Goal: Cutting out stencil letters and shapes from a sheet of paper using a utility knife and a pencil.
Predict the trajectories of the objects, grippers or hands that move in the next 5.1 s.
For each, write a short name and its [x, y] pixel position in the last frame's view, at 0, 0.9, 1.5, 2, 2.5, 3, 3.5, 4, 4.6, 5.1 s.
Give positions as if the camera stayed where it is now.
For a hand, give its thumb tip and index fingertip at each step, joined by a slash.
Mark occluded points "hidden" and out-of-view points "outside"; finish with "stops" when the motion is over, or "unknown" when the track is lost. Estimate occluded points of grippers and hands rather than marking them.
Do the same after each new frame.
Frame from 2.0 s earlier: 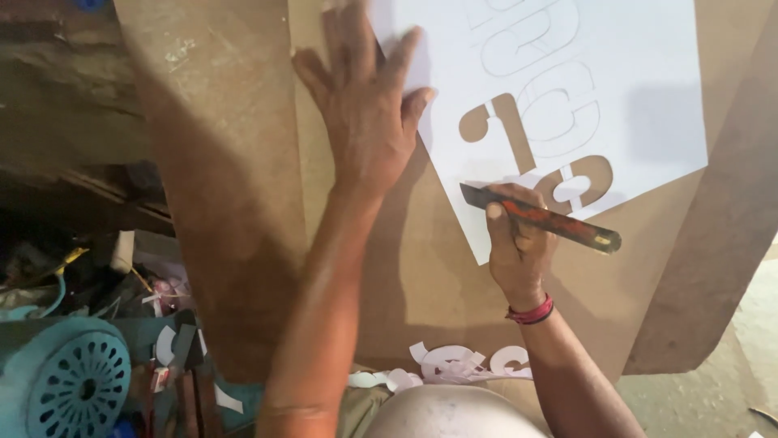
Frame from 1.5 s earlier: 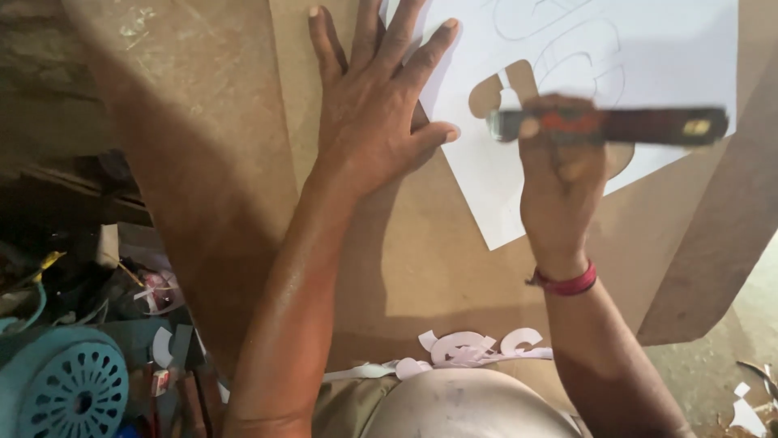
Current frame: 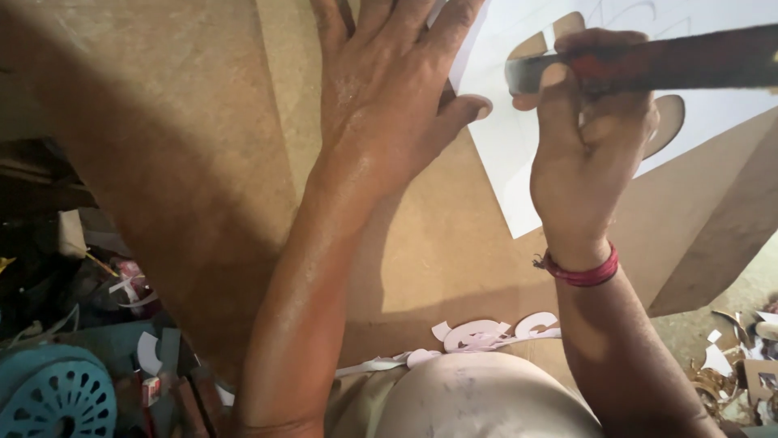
red and black utility knife: [650, 66] [618, 67] [608, 73] [606, 73] [605, 77] [579, 96] [641, 151] [617, 142] [623, 125] [638, 118]
white paper stencil sheet: [583, 24] [583, 24] [583, 24] [583, 24] [583, 24] [583, 24] [583, 24] outside outside [412, 32]
left hand: [478, 111]/outside [473, 110]/outside [473, 107]/[456, 25] [470, 105]/[452, 32] [472, 107]/[447, 42] [464, 106]/[447, 30] [448, 130]/[441, 33] [404, 53]/outside [373, 21]/outside [383, 173]/[344, 126]
right hand: [556, 72]/[567, 43] [550, 84]/[539, 77] [550, 90]/[538, 86] [553, 100]/[548, 94] [547, 89]/[553, 89] [518, 91]/[518, 82] [569, 145]/[577, 126] [554, 137]/[555, 117] [549, 121]/[551, 102] [566, 110]/[565, 96]

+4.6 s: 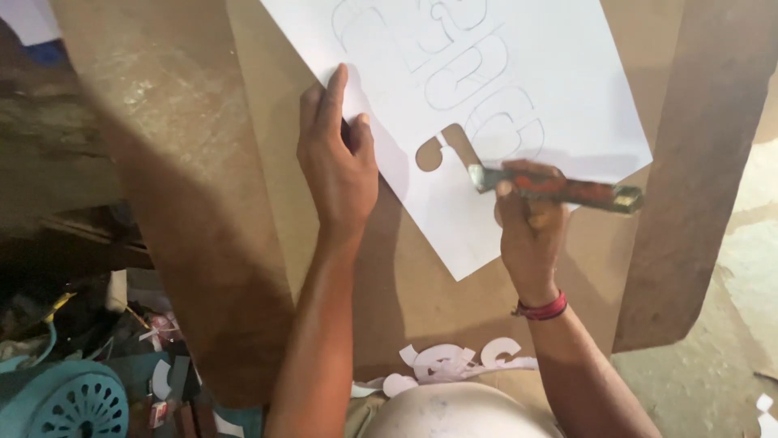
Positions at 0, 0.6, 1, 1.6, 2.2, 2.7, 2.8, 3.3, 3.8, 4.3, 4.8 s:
red and black utility knife: [559, 189] [569, 183] [557, 179] [556, 173] [563, 182] [583, 174] [585, 172] [556, 160] [551, 163] [545, 173] [620, 248]
white paper stencil sheet: [450, 85] [383, 127] [394, 128] [405, 145] stops
left hand: [362, 115]/[343, 65] [370, 223]/[339, 187] [401, 202]/[377, 160] [462, 166]/[447, 101] [468, 164]/[450, 104] [458, 162]/[453, 103] [455, 161]/[452, 103] [451, 160]/[446, 106] [451, 154]/[443, 110] [456, 156]/[445, 107] [453, 169]/[442, 110]
right hand: [502, 184]/[503, 171] [514, 177]/[513, 166] [503, 178]/[505, 167] [507, 174]/[507, 161] [512, 181]/[509, 174] [516, 184]/[516, 174] [515, 175]/[519, 165] [493, 163]/[495, 156] [504, 177]/[497, 171] [499, 182]/[494, 174] [563, 229]/[578, 227]

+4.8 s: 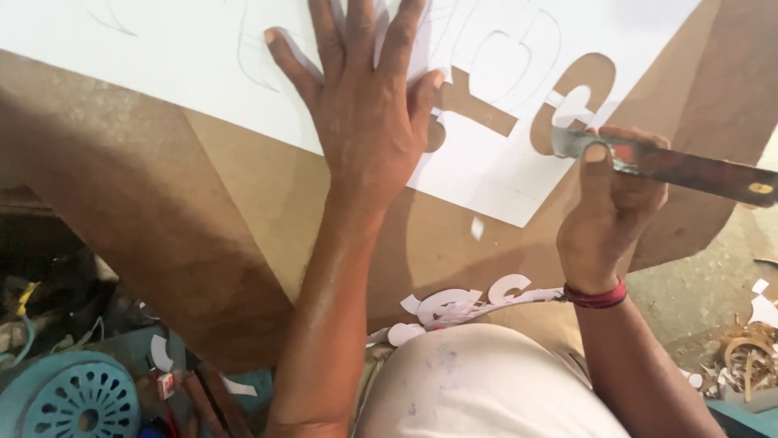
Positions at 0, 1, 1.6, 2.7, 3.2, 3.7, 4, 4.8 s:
red and black utility knife: [666, 165] [567, 203] [570, 208] [616, 195] [753, 162] [730, 153] [694, 184] [613, 222]
white paper stencil sheet: [365, 61] hidden outside hidden hidden [418, 88] [361, 112] [368, 138]
right hand: [589, 147]/[608, 142] [512, 199]/[513, 183] [515, 209]/[518, 190] [565, 192]/[556, 179] [719, 156]/[734, 138] [705, 149]/[706, 129] [643, 181]/[646, 165] [555, 214]/[556, 195]

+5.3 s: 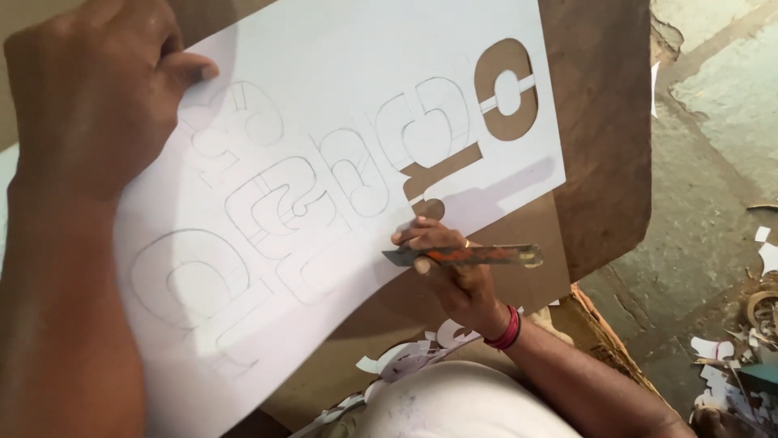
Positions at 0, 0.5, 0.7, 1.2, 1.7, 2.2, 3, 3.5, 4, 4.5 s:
red and black utility knife: [464, 255] [458, 255] [538, 207] [530, 141] [523, 131] [522, 143] [551, 129] [545, 122] [543, 129] [539, 149]
white paper stencil sheet: [280, 219] [239, 242] stops
left hand: [206, 80]/[156, 72] [395, 150]/[383, 88] [401, 159]/[384, 81] [401, 154]/[377, 77] [411, 154]/[383, 69] [413, 153]/[384, 68] [410, 156]/[384, 70] stops
right hand: [420, 264]/[412, 247] [415, 266]/[405, 252] [480, 205]/[484, 185] [465, 137]/[465, 133] [459, 132]/[457, 129] [457, 145]/[451, 148] [480, 125]/[479, 120] [476, 121]/[473, 119] [477, 134]/[468, 135] [475, 145]/[471, 142]

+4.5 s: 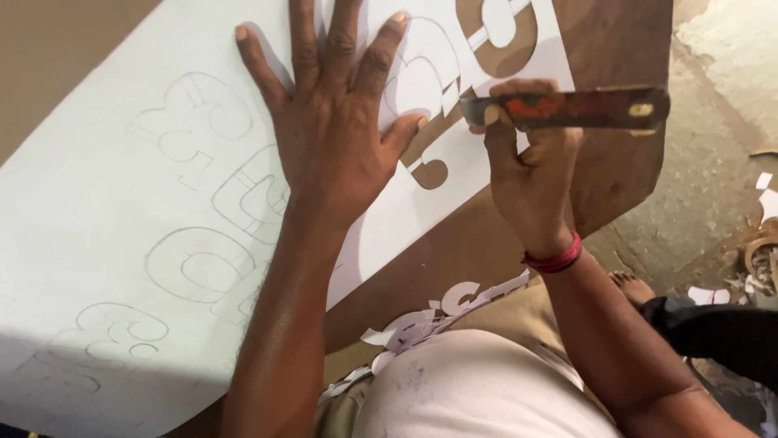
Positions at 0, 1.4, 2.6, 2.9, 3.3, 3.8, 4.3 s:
red and black utility knife: [565, 109] [650, 48] [470, 86] [484, 88] [476, 91] [472, 87] [457, 88]
white paper stencil sheet: [243, 207] [228, 210] [229, 249] stops
left hand: [419, 122]/[398, 19] [387, 136]/[333, 37] [379, 171]/[319, 95] [380, 171]/[318, 94] [383, 171]/[319, 92] [382, 170]/[320, 92] [385, 165]/[319, 95]
right hand: [494, 105]/[490, 101] [568, 49]/[580, 38] [390, 103]/[393, 94] [397, 102]/[404, 100] [395, 102]/[399, 95] [398, 96]/[407, 92] [403, 105]/[401, 96]

